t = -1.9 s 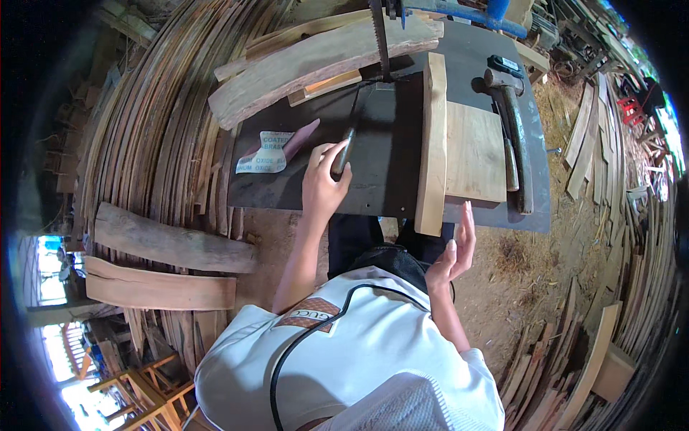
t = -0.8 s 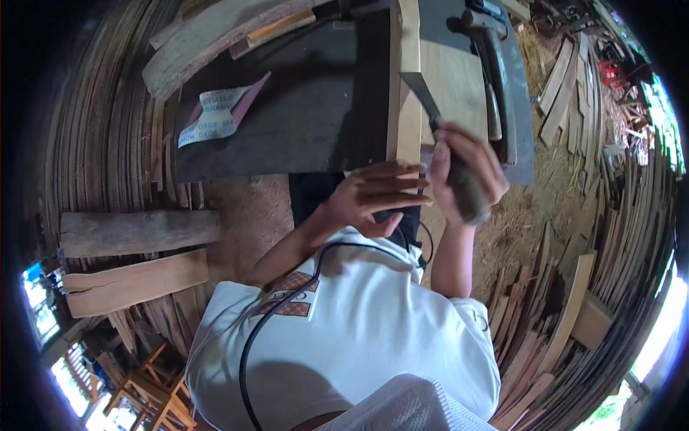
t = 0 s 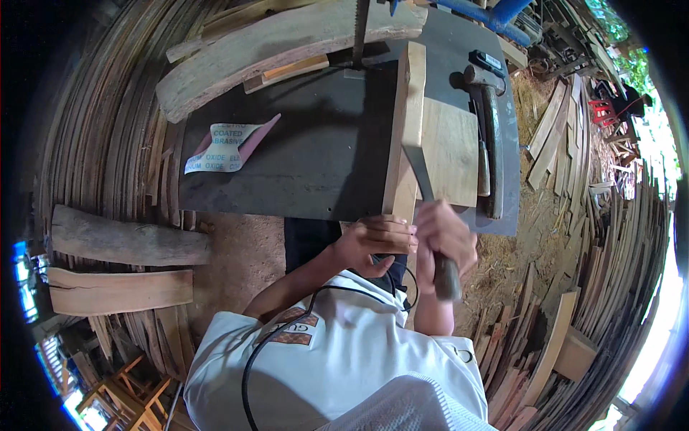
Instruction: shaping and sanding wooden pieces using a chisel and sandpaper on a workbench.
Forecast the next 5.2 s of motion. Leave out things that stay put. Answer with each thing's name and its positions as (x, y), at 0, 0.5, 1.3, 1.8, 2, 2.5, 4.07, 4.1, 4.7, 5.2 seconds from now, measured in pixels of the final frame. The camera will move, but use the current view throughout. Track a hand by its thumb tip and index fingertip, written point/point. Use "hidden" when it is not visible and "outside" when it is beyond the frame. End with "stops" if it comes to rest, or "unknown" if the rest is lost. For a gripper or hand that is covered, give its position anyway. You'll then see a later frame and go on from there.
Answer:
wide chisel with wooden handle: (432, 211) (437, 163) (443, 161) (393, 207) (419, 215) (509, 232) (461, 218) (460, 234) (324, 164) (303, 134)
short pale curved wood piece: (406, 129) (403, 124) (399, 120) (420, 131) (420, 131) (410, 129) (411, 118) (409, 122) (396, 126) (401, 127)
left hand: (390, 255)/(411, 250) (387, 255)/(406, 250) (385, 249)/(402, 242) (350, 220)/(350, 169) (368, 199)/(372, 169) (377, 226)/(361, 223) (423, 203)/(413, 208) (420, 213)/(408, 219) (350, 165)/(333, 156) (353, 182)/(345, 152)
right hand: (419, 231)/(429, 233) (414, 191)/(423, 204) (409, 181)/(415, 189) (332, 201)/(343, 187) (337, 204)/(349, 169) (372, 239)/(381, 223) (374, 235)/(379, 223) (376, 234)/(380, 223) (388, 230)/(386, 222) (388, 227)/(386, 217)

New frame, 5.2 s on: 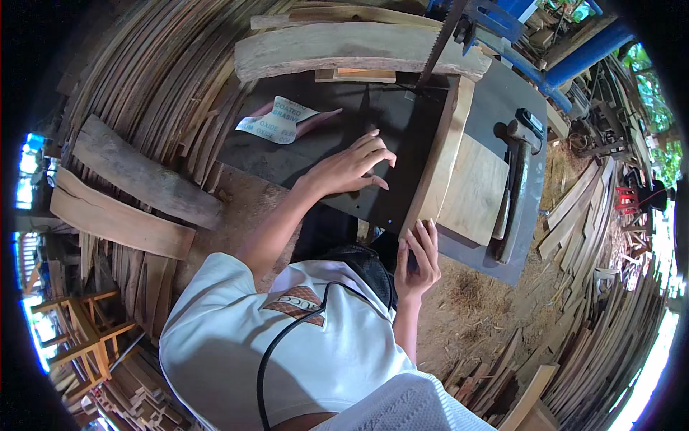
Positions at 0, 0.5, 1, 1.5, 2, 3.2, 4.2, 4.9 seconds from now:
sheet of sandpaper: (284, 120) (284, 120) (365, 118) (432, 147) (446, 138) (466, 144) (498, 188) (423, 164)
left hand: (387, 191)/(389, 162) (304, 143)/(279, 113) (344, 142)/(357, 135) (426, 190)/(436, 176) (431, 156)/(440, 162) (437, 152)/(471, 161) (407, 248)/(422, 200) (389, 237)/(390, 195)
right hand: (406, 241)/(407, 231) (400, 241)/(403, 231) (393, 240)/(399, 230) (391, 239)/(397, 229) (386, 236)/(392, 226) (400, 247)/(431, 237) (486, 212)/(487, 202) (430, 195)/(414, 169)

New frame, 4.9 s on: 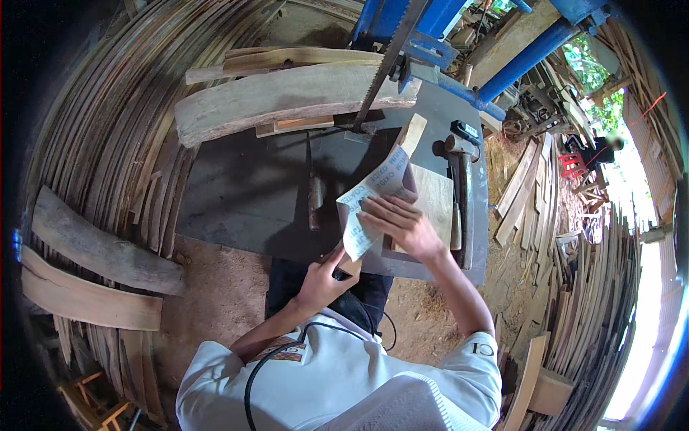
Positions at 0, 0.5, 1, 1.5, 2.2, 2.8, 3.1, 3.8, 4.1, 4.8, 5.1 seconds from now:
sheet of sandpaper: (374, 200) (389, 166) (393, 158) (374, 180) (299, 164) stops
short pale curved wood piece: (385, 181) (383, 195) (380, 192) (384, 190) (387, 185) (415, 194) (428, 189) (428, 194) (433, 176) stops
left hand: (356, 274)/(348, 236) (356, 271)/(348, 232) (355, 269)/(347, 229) (354, 270)/(345, 229) (354, 270)/(345, 231) (397, 283)/(414, 244) (425, 278)/(443, 256) (351, 252)/(364, 230) (274, 215)/(274, 196) (263, 216)/(266, 202) (272, 219)/(277, 208)
right hand: (386, 228)/(366, 208) (405, 193)/(384, 181) (405, 193)/(382, 180) (398, 201)/(375, 194) (319, 184)/(310, 151) (450, 263)/(452, 252) (486, 277)/(486, 265) (402, 257)/(415, 244) (397, 252)/(403, 234) (407, 240)/(407, 219) (418, 236)/(412, 215)

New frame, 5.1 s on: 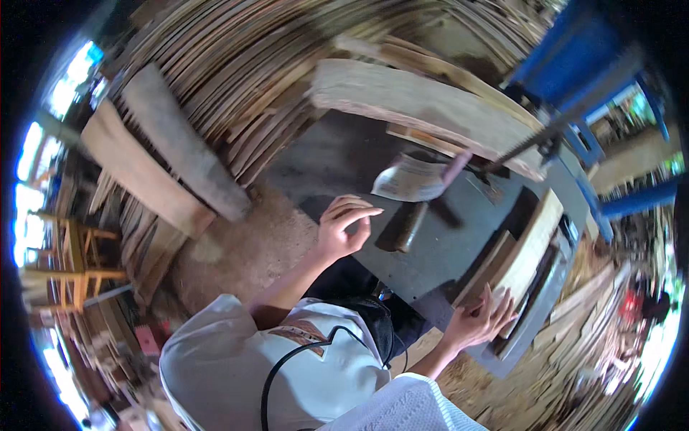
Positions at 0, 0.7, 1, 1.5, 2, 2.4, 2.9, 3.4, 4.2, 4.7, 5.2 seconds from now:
wide chisel with wooden handle: (418, 213) (418, 213) (418, 213) (418, 213) (418, 213) (418, 213) (418, 213) (418, 213) (418, 213) (421, 213) (475, 262)
sheet of sandpaper: (418, 178) (418, 178) (418, 178) (418, 178) (418, 178) (418, 178) (418, 178) (418, 178) (418, 178) (418, 178) (432, 209)
right hand: (482, 303)/(489, 283) (478, 301)/(486, 279) (475, 297)/(489, 280) (472, 290)/(490, 281) (501, 295)/(522, 285) (562, 223)/(572, 218) (565, 229)/(571, 212) (568, 234)/(575, 221) (484, 294)/(497, 279) (397, 233)/(430, 217) (477, 288)/(490, 282)

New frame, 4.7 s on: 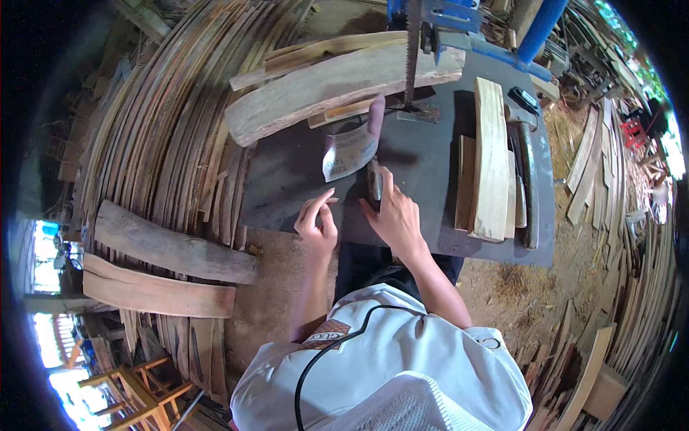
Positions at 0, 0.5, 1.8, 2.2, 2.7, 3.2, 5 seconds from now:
wide chisel with wooden handle: (374, 172) (435, 180) (453, 226) (449, 227) (446, 231) stops
sheet of sandpaper: (353, 150) (365, 163) (285, 177) (264, 179) (262, 189) stops
long curved rough grey plank: (339, 83) (339, 83) (339, 83) (339, 83) (339, 83) (335, 80) (260, 153)
left hand: (323, 202)/(329, 190) (326, 204)/(333, 191) (267, 196)/(270, 202) (266, 207)/(255, 202) (214, 135)/(208, 128) (240, 116)/(240, 120) (143, 231)/(143, 221)
right hand: (366, 202)/(383, 171) (453, 201)/(463, 188) (457, 238)/(462, 229) (455, 242)/(461, 230) (447, 249)/(455, 234) (444, 253)/(451, 239) (438, 251)/(445, 234)

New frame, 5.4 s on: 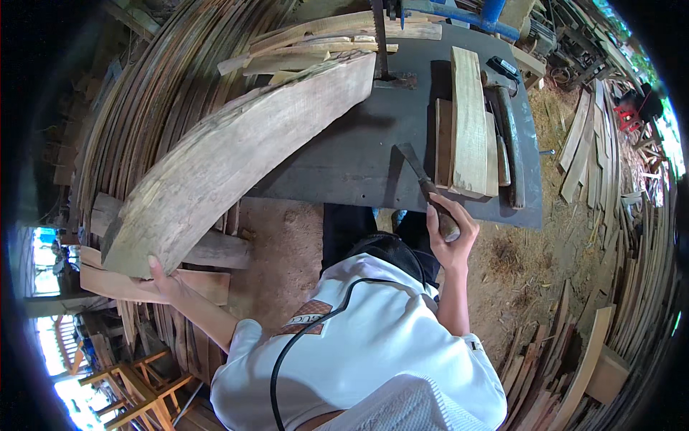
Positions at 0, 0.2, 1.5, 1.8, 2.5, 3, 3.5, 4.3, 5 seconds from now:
wide chisel with wooden handle: (427, 187) (434, 199) (516, 273) (509, 263) (480, 236) (450, 222) (436, 213) (444, 240) (447, 241)
long curved rough grey plank: (235, 149) (242, 164) (407, 205) (353, 231) (300, 183) (300, 172) stops
left hand: (147, 255)/(125, 253) (164, 264)/(136, 264) (389, 321)/(409, 317) (316, 313)/(321, 316) (234, 252)/(230, 252) (233, 236)/(225, 230) (186, 226)/(172, 207) (307, 94)/(313, 89) (293, 71)/(311, 55)
right hand: (432, 208)/(436, 194) (442, 218)/(445, 209) (531, 309)/(533, 299) (526, 298)/(529, 289) (505, 266)/(506, 256) (474, 251)/(477, 242) (457, 242)/(461, 232) (453, 274)/(466, 263) (457, 274)/(468, 263)

